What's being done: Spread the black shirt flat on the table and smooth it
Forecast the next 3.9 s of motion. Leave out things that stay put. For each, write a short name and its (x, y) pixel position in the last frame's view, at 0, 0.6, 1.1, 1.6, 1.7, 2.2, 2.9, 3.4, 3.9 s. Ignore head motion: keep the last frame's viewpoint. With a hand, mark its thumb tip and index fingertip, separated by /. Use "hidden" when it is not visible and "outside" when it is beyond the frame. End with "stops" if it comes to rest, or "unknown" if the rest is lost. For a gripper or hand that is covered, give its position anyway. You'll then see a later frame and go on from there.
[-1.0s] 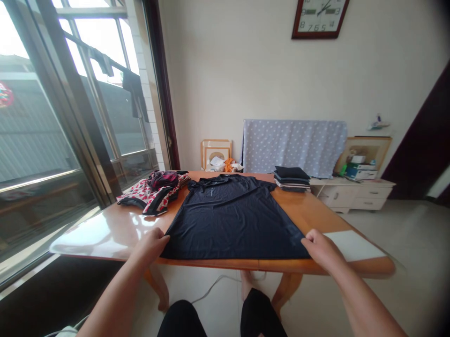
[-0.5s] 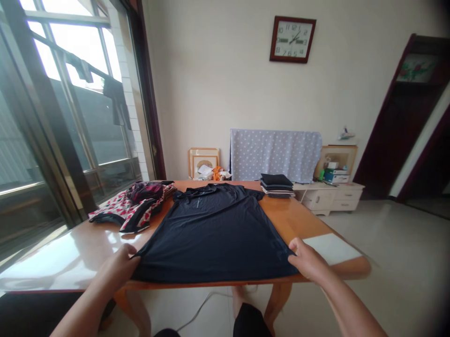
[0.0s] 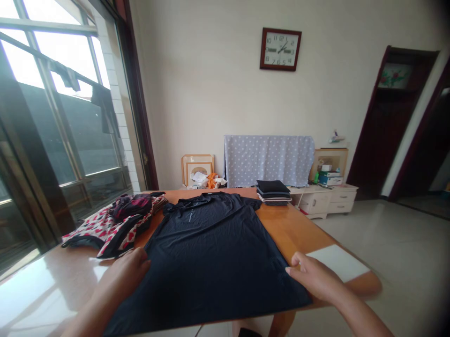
black T-shirt: (210, 256) (210, 256) (208, 247) (207, 238) (208, 238) (211, 239) (209, 235) stops
left hand: (148, 262)/(143, 265) (214, 232)/(215, 234) (210, 235)/(213, 234) (211, 239)/(214, 237) (211, 239)/(214, 237) (210, 237)/(213, 237) (211, 236)/(213, 236) (209, 233)/(212, 234) (213, 234)/(214, 233)
right hand: (291, 271)/(297, 271) (265, 223)/(266, 225) unknown

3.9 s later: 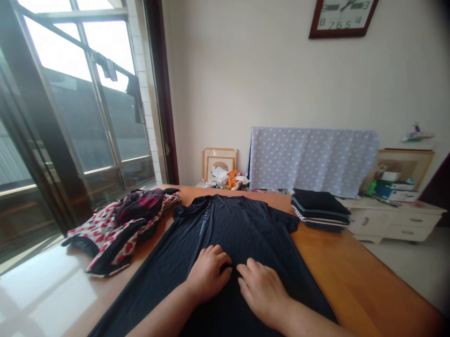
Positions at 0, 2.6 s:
black T-shirt: (226, 257) (231, 248)
left hand: (229, 270)/(231, 267) (197, 208)/(195, 207)

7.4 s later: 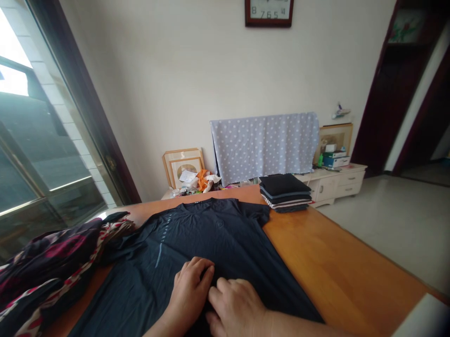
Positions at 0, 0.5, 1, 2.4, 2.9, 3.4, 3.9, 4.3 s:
left hand: (212, 267)/(216, 270) (213, 270)/(215, 276) (216, 280)/(215, 273) stops
right hand: (210, 322)/(212, 303) (211, 321)/(214, 308) (219, 324)/(219, 316) unknown

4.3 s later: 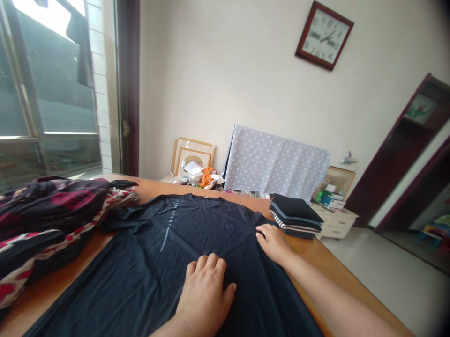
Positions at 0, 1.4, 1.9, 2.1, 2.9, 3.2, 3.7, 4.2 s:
black T-shirt: (200, 260) (199, 260) (197, 262) (197, 262) (195, 271) (203, 278) (199, 291) (199, 291)
left hand: (231, 284)/(227, 275) (235, 287)/(227, 274) (236, 285)/(228, 274) (236, 284)/(227, 274) (234, 284)/(228, 275) (237, 285)/(229, 274) (234, 279)/(225, 268) (216, 260)/(212, 260)
right hand: (259, 236)/(255, 231) (224, 210)/(227, 206) (210, 211)/(212, 206) (202, 214)/(204, 208) (263, 287)/(255, 272) (294, 336)/(283, 297) outside outside

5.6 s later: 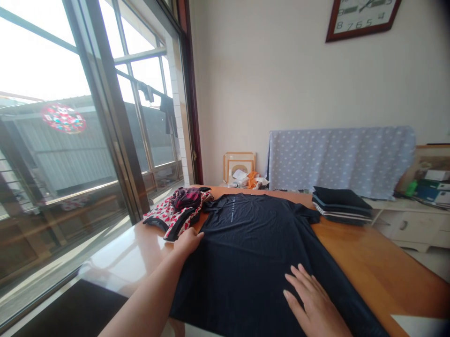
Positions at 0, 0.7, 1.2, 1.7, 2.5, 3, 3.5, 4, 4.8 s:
black T-shirt: (253, 251) (258, 248) (256, 240) (257, 244) (259, 255) (260, 257) (264, 257) (264, 255) (258, 253)
left hand: (202, 233)/(197, 238) (203, 224)/(203, 224) (219, 219)/(215, 214) (220, 220)/(215, 214) (222, 256)/(218, 240) (217, 263)/(215, 243) (217, 262)/(214, 242) (226, 258)/(221, 240) (241, 267)/(237, 245)

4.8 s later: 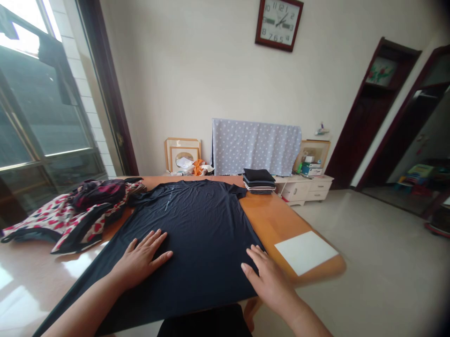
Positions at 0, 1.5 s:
black T-shirt: (188, 236) (191, 222)
left hand: (169, 255)/(167, 234) (170, 224)/(167, 225)
right hand: (246, 265)/(247, 249) (239, 229)/(239, 229)

